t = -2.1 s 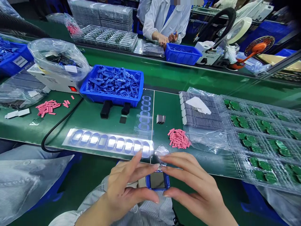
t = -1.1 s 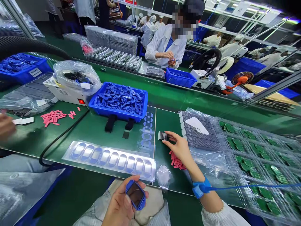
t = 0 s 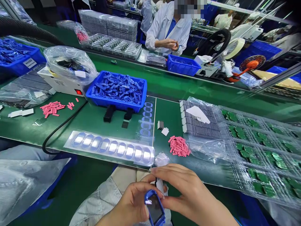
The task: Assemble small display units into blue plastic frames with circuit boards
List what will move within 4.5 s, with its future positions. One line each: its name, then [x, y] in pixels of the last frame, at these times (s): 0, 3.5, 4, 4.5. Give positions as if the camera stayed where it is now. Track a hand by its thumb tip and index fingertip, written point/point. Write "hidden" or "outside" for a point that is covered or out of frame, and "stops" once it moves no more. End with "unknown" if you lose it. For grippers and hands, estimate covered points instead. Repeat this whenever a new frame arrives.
white backlight panel: [158, 183] hidden hidden outside

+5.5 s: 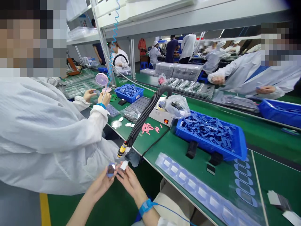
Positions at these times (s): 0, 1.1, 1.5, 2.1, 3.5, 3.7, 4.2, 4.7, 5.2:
blue plastic frame with display: [111, 170] [207, 216] outside outside outside outside outside outside outside
white backlight panel: [124, 165] outside hidden hidden outside outside outside outside outside
left hand: [112, 167]/[115, 163] [203, 206]/[204, 204] outside outside outside outside outside outside outside
right hand: [125, 164]/[121, 163] outside unknown

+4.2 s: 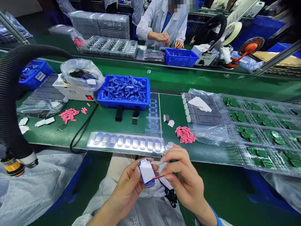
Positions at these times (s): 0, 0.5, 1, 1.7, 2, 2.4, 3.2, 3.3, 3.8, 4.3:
blue plastic frame with display: [147, 173] [147, 176] [147, 177] [147, 174] [149, 176] [147, 178] [142, 180] [143, 182] [139, 178] [138, 157]
white backlight panel: [147, 171] [146, 174] [147, 175] [147, 174] [149, 176] [147, 178] [139, 180] [140, 182] [135, 177] hidden
pink connector strip: [158, 178] [154, 183] [152, 186] [156, 178] [160, 179] [157, 181] [147, 178] [148, 180] [142, 174] hidden
left hand: [141, 166]/[149, 159] [140, 169]/[149, 163] [140, 172]/[148, 163] [142, 181]/[144, 162] [143, 183]/[145, 163] [142, 188]/[143, 166] [139, 192]/[149, 185] [139, 195]/[148, 187] [131, 182]/[143, 178] [132, 155]/[139, 150]
right hand: [170, 174]/[164, 176] [165, 174]/[160, 177] [163, 183]/[157, 184] [153, 185]/[154, 167] [157, 189]/[156, 167] [153, 191]/[153, 168] [144, 187]/[144, 175] [145, 191]/[145, 177] [152, 184]/[153, 185] [172, 191]/[171, 194]

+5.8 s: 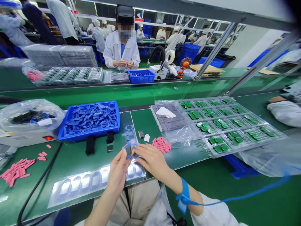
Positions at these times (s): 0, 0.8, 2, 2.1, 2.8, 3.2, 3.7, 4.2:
blue plastic frame with display: [128, 151] [128, 150] outside outside outside outside outside [146, 203]
blue oval faceplate sticker: hidden hidden outside outside outside outside outside [172, 180]
left hand: [126, 148]/[128, 145] [128, 147]/[128, 143] outside outside outside outside unknown
right hand: [136, 159]/[134, 152] [130, 157]/[129, 150] outside outside outside outside unknown

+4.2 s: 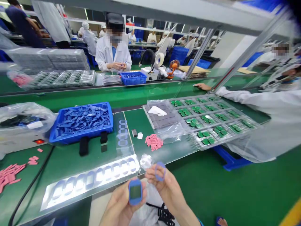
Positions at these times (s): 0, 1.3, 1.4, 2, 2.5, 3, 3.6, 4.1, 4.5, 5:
blue plastic frame with display: [135, 192] [124, 183] [123, 182] [122, 177] [125, 172] [131, 188] [125, 189] [128, 190] [129, 191] [126, 190]
blue oval faceplate sticker: [160, 171] [126, 188] [124, 188] [126, 179] [128, 174] hidden hidden hidden hidden hidden
left hand: [130, 189]/[135, 180] [121, 188]/[125, 176] [120, 190]/[124, 177] [121, 185]/[124, 172] [124, 178]/[128, 177] [126, 194]/[128, 186] [124, 189]/[127, 185] [127, 194]/[126, 190] [127, 195]/[128, 191] [119, 196]/[123, 193]
right hand: [164, 174]/[152, 168] [128, 195]/[123, 172] [126, 194]/[122, 172] [126, 186]/[122, 167] [129, 178]/[125, 166] [136, 183]/[133, 185] [131, 189]/[126, 186] [134, 187]/[131, 183] [135, 187]/[132, 186] [136, 187]/[127, 188]

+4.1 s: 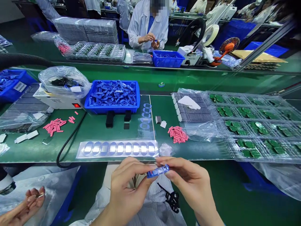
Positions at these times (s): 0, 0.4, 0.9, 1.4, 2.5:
left hand: [156, 174]/[157, 170] [156, 175]/[157, 172] [150, 174]/[153, 172] [156, 174]/[160, 168] [157, 178]/[153, 157]
right hand: [164, 170]/[162, 166] [165, 171]/[163, 169] [166, 171]/[159, 169] [157, 168]/[161, 163] [167, 174]/[164, 158]

